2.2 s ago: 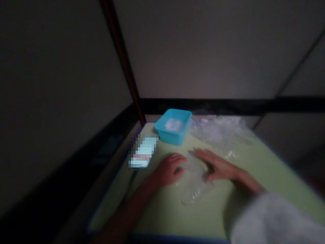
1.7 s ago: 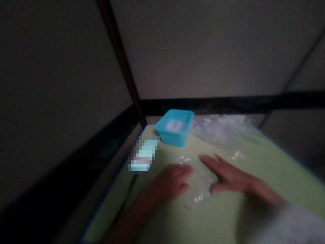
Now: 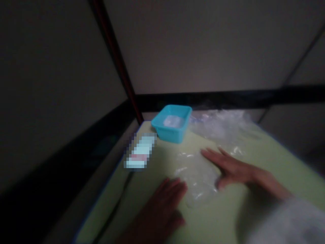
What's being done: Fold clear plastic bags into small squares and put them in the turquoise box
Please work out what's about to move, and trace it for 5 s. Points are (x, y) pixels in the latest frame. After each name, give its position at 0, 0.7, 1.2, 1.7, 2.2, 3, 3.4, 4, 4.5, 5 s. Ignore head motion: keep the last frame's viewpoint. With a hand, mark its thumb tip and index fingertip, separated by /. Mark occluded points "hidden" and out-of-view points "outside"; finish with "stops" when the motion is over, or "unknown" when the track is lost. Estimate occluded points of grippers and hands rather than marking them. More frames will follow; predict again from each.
left hand: (179, 221)/(188, 188) (181, 220)/(189, 190) (192, 226)/(201, 193) (185, 240)/(195, 202) (181, 238)/(190, 203) (180, 230)/(188, 201) (178, 229)/(187, 203) (175, 200)/(180, 178) (182, 205)/(189, 187) (185, 206)/(191, 190)

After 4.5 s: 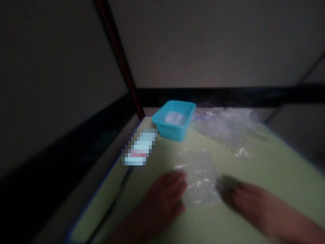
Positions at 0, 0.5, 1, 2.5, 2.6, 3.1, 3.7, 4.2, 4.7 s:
clear plastic bag: (198, 177) (197, 176) (198, 173) (205, 173) (204, 172) (201, 169) (198, 170) (208, 174) (202, 171)
left hand: (181, 205)/(190, 187) (185, 207)/(191, 191) (190, 200)/(193, 188) (189, 184)/(188, 196) (188, 176)/(190, 188) (187, 166)/(186, 166) (186, 168)/(185, 160) (204, 172)/(203, 157) (212, 184)/(197, 158)
right hand: (238, 210)/(227, 206) (236, 209)/(225, 207) (229, 195)/(225, 193) (223, 175)/(228, 183) (219, 168)/(225, 176) (215, 165)/(216, 159) (207, 185)/(203, 159) stops

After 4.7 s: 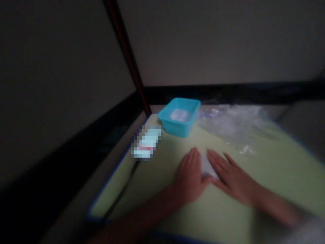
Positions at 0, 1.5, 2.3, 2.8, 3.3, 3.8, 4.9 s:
clear plastic bag: (206, 166) (203, 175) (204, 174) (204, 174) (201, 172) stops
left hand: (214, 179)/(200, 154) (194, 188)/(196, 165) (199, 197)/(201, 170) (198, 209)/(198, 168) (202, 227)/(207, 196) outside/(208, 197) (196, 219)/(199, 192)
right hand: (210, 180)/(208, 156) (220, 194)/(222, 197) (222, 196)/(226, 205) (224, 194)/(224, 200) (221, 190)/(219, 193) (220, 189)/(224, 196) (223, 197)/(228, 203)

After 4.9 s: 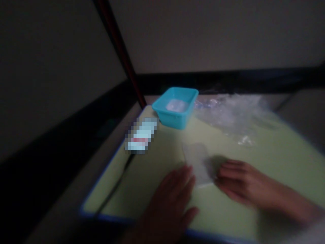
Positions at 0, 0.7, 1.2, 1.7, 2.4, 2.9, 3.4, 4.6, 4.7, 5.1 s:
clear plastic bag: (200, 164) (200, 164) (200, 165) (201, 163) (200, 155) (196, 155) (195, 155) (199, 155) stops
left hand: (193, 209)/(196, 183) (191, 229)/(197, 185) (189, 206)/(195, 178) (191, 179)/(194, 174) (189, 161)/(188, 158) (189, 160)/(185, 148) (186, 157)/(184, 148) (196, 177)/(196, 151) (195, 177)/(195, 151) (192, 164)/(197, 152)
right hand: (220, 188)/(225, 193) (222, 184)/(225, 189) (221, 184)/(217, 187) (220, 171)/(217, 174) (209, 149)/(213, 143) (202, 171)/(196, 154) (199, 175)/(194, 152) (208, 169)/(201, 159) (210, 166)/(203, 163) (209, 161)/(205, 161)

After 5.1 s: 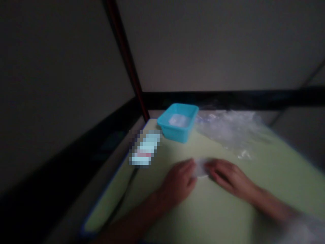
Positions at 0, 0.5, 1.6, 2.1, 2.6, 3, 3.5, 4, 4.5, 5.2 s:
clear plastic bag: (201, 168) (201, 167) (204, 154) (217, 133) (232, 138) (213, 152) (202, 162) (201, 166) (202, 167) (202, 165)
turquoise plastic box: (178, 122) (178, 122) (178, 122) (179, 123) (208, 148) (216, 158) (219, 162) stops
left hand: (194, 178)/(199, 165) (198, 184)/(199, 169) (178, 137)/(178, 141) (170, 126)/(169, 131) (173, 149)/(174, 148) (183, 156)/(182, 157) (185, 158)/(185, 159) (186, 157)/(186, 160) (185, 158)/(181, 162) (184, 156)/(183, 158)
right hand: (212, 175)/(207, 175) (211, 176)/(206, 178) (210, 149)/(214, 139) (223, 129)/(229, 122) (233, 129)/(233, 129) (214, 143)/(213, 137) (200, 165)/(189, 155) (197, 162)/(192, 161) (194, 161)/(198, 164) (210, 159)/(191, 162)

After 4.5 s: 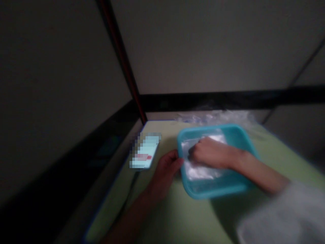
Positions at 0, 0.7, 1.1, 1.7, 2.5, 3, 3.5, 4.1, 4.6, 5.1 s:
clear plastic bag: (202, 167) (202, 165) (179, 123) stops
turquoise plastic box: (218, 161) (218, 159) (211, 154) (180, 133) (179, 124) stops
clear plastic bag: hidden hidden hidden (230, 138) (221, 128) (208, 170) (202, 167) (206, 164) (210, 165) (209, 167)
left hand: (186, 159)/(182, 163) (185, 157)/(184, 159) (181, 154)/(181, 152) (170, 136)/(167, 142) (187, 152)/(184, 148) (188, 148)/(192, 156) (179, 161)/(179, 154) (197, 176)/(202, 164) (200, 184)/(206, 171) (200, 188)/(199, 165)
right hand: (194, 162)/(198, 164) (209, 159)/(192, 163) (207, 147)/(193, 146) (225, 136)/(224, 133) (233, 118)/(234, 119) (212, 155)/(210, 159) (229, 137)/(226, 136) (212, 161)/(207, 146) (220, 143)/(218, 145) (224, 168)/(226, 162)

